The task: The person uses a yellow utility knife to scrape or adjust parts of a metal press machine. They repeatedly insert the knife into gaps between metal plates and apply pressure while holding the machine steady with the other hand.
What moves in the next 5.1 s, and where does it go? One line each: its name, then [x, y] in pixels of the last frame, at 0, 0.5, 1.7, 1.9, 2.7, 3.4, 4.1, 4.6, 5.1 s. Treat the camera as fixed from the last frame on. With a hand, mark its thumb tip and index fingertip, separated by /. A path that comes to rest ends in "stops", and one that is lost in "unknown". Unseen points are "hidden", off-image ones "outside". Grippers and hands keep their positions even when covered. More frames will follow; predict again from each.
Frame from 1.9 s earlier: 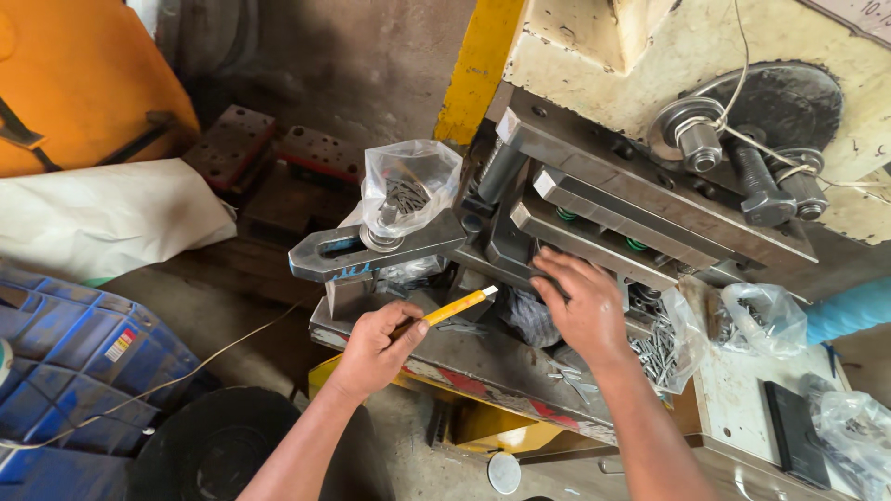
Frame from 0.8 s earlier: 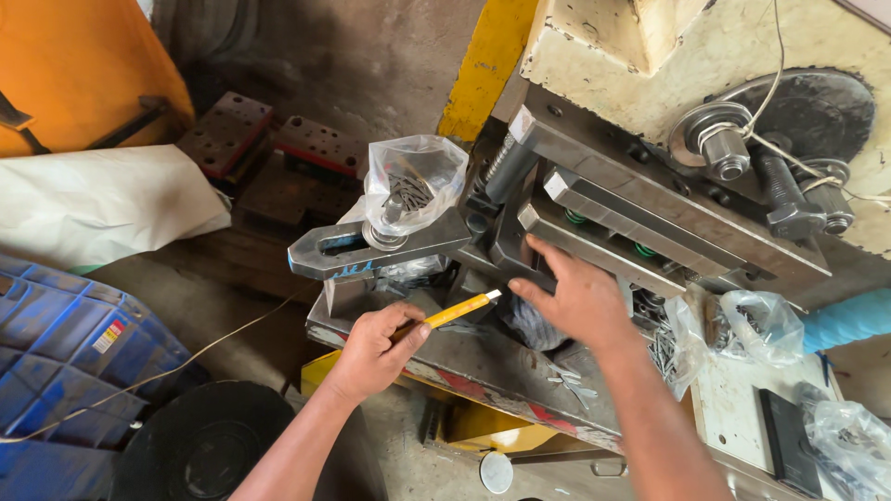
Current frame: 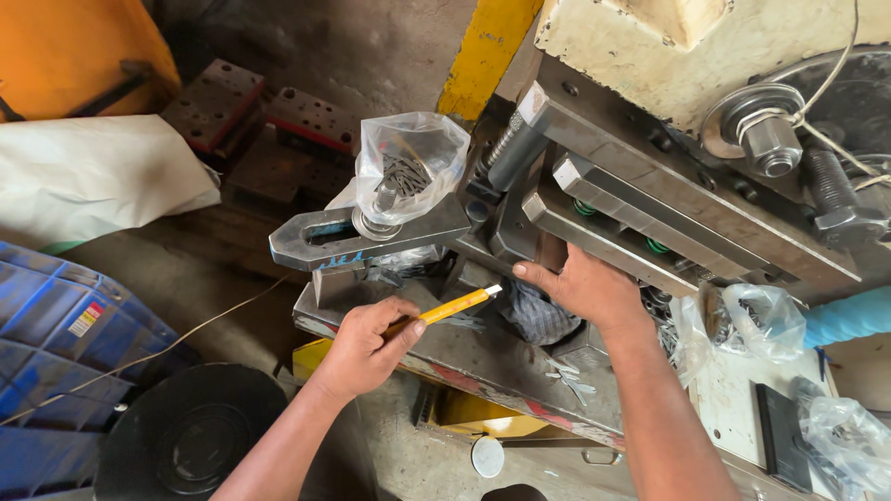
right hand: [515, 273]/[554, 212] [522, 280]/[545, 243] [474, 348]/[478, 340] [490, 357]/[490, 339] [471, 379]/[474, 367] [527, 290]/[574, 242] [530, 261]/[570, 218] [530, 278]/[569, 223] [544, 263]/[582, 220]

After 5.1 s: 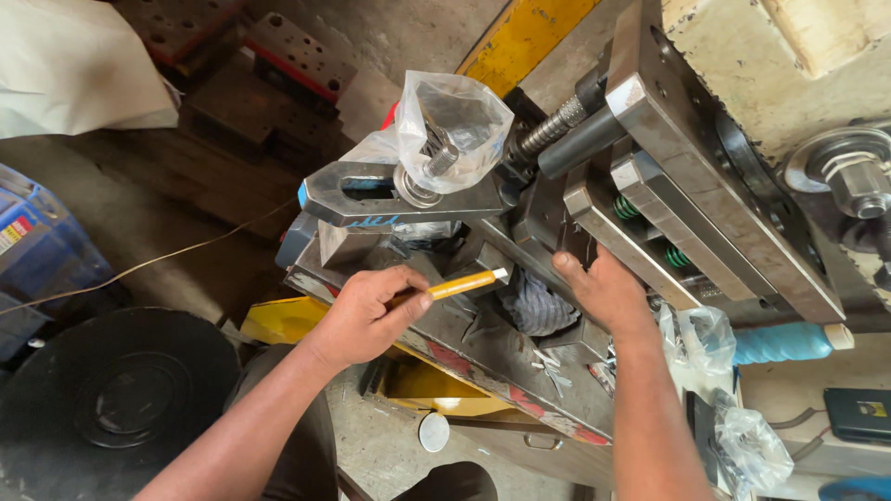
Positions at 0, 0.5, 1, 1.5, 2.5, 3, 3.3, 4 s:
yellow utility knife: [457, 287] [551, 237] [559, 233] [563, 225] [473, 278] [474, 282] [473, 284] [521, 280]
left hand: [427, 302]/[423, 296] [532, 238]/[528, 234] [544, 232]/[540, 225] [555, 225]/[550, 220] [440, 282]/[439, 277] [442, 286]/[441, 280] [438, 289]/[439, 282] [481, 287]/[480, 288]
right hand: [554, 258]/[589, 222] [544, 262]/[585, 231] [544, 267]/[587, 227] [545, 263]/[585, 225] [554, 257]/[589, 228] [544, 268]/[601, 222] [540, 267]/[598, 225] [516, 371]/[530, 354]

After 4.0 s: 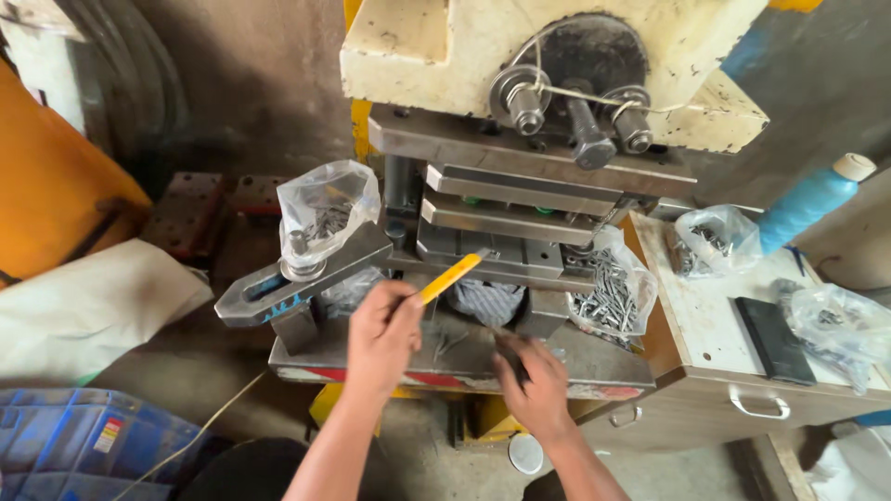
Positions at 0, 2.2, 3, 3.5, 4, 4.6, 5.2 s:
yellow utility knife: [445, 280] hidden hidden [388, 308] [416, 235] [428, 232] [414, 238]

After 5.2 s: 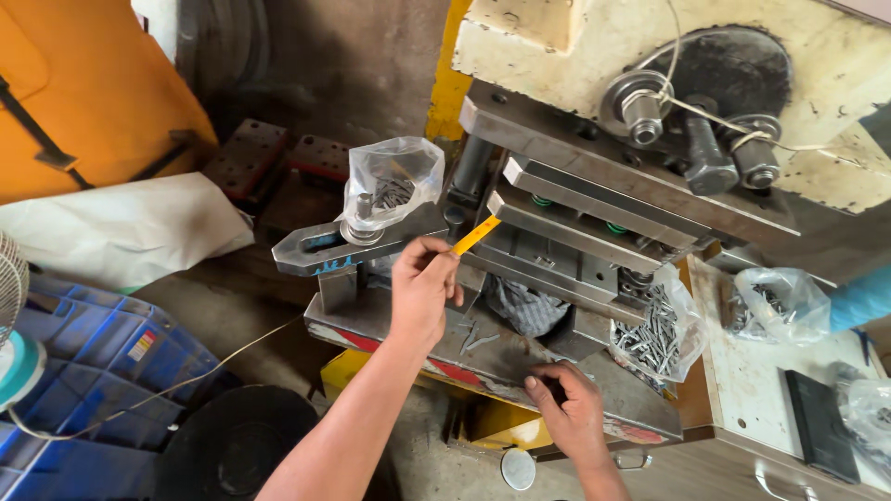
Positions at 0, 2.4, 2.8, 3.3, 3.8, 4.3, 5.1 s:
yellow utility knife: [472, 238] [415, 295] [450, 308] [465, 305] [467, 299] [458, 304] [458, 301]
left hand: [450, 257]/[446, 256] [423, 306]/[422, 300] [428, 322]/[422, 316] [445, 313]/[438, 306] [445, 304]/[439, 299] [439, 308]/[432, 301] [437, 305]/[431, 298]
right hand: [530, 381]/[535, 375] [526, 366]/[516, 352] [509, 287]/[547, 238] [496, 251]/[499, 237] [445, 188]/[447, 159] [515, 276]/[554, 227] [517, 260]/[522, 252]

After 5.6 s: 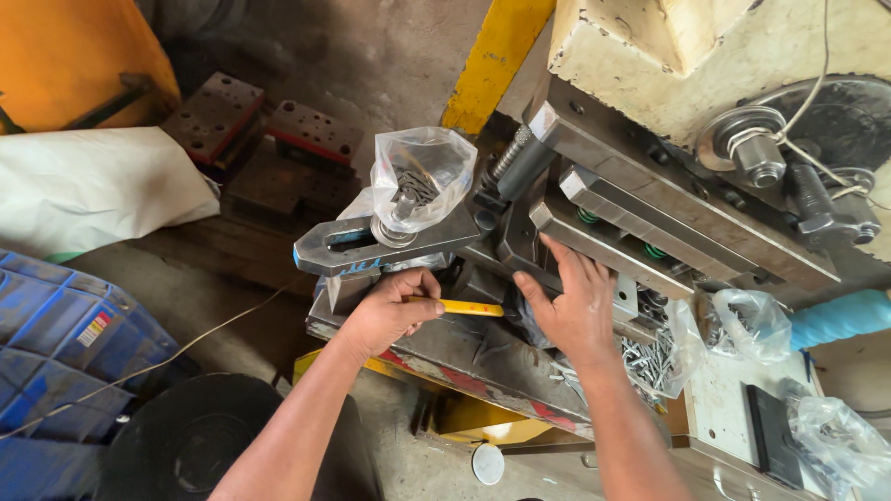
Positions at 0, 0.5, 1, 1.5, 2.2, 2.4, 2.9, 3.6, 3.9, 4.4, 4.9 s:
small metal pin: hidden hidden hidden hidden [502, 375] [502, 377] [560, 291] hidden hidden hidden hidden
right hand: [516, 276]/[543, 238] [526, 274]/[559, 224] [536, 286]/[563, 245] [471, 396]/[497, 359] [514, 399]/[509, 384] [515, 400]/[511, 386] [559, 330]/[569, 305] [539, 263]/[573, 226] [543, 262]/[572, 224] [541, 269]/[572, 227] [531, 276]/[579, 225]

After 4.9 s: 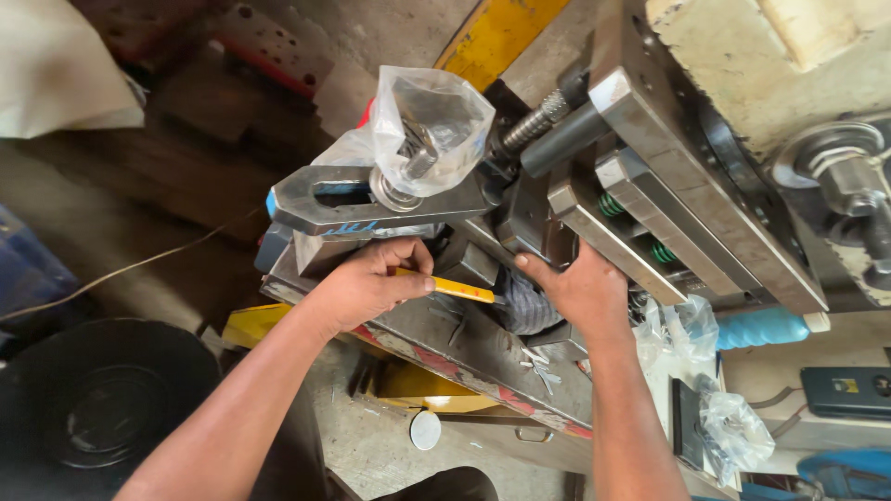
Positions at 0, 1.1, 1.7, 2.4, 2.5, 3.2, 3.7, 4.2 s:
yellow utility knife: [454, 288] [449, 288] [483, 284] [542, 289] [492, 296] [430, 294] [428, 297] [526, 246]
left hand: [432, 286]/[425, 282] [428, 286]/[419, 282] [443, 290]/[439, 287] [506, 296]/[506, 294] [457, 301]/[456, 298] [397, 293]/[395, 290] [393, 295]/[395, 290] [502, 250]/[499, 249]
right hand: [518, 262]/[573, 217] [516, 270]/[566, 215] [509, 364]/[524, 348] [506, 379]/[514, 360] [534, 372]/[546, 356] [603, 331]/[605, 316] [631, 390]/[634, 385] [517, 373]/[515, 360]

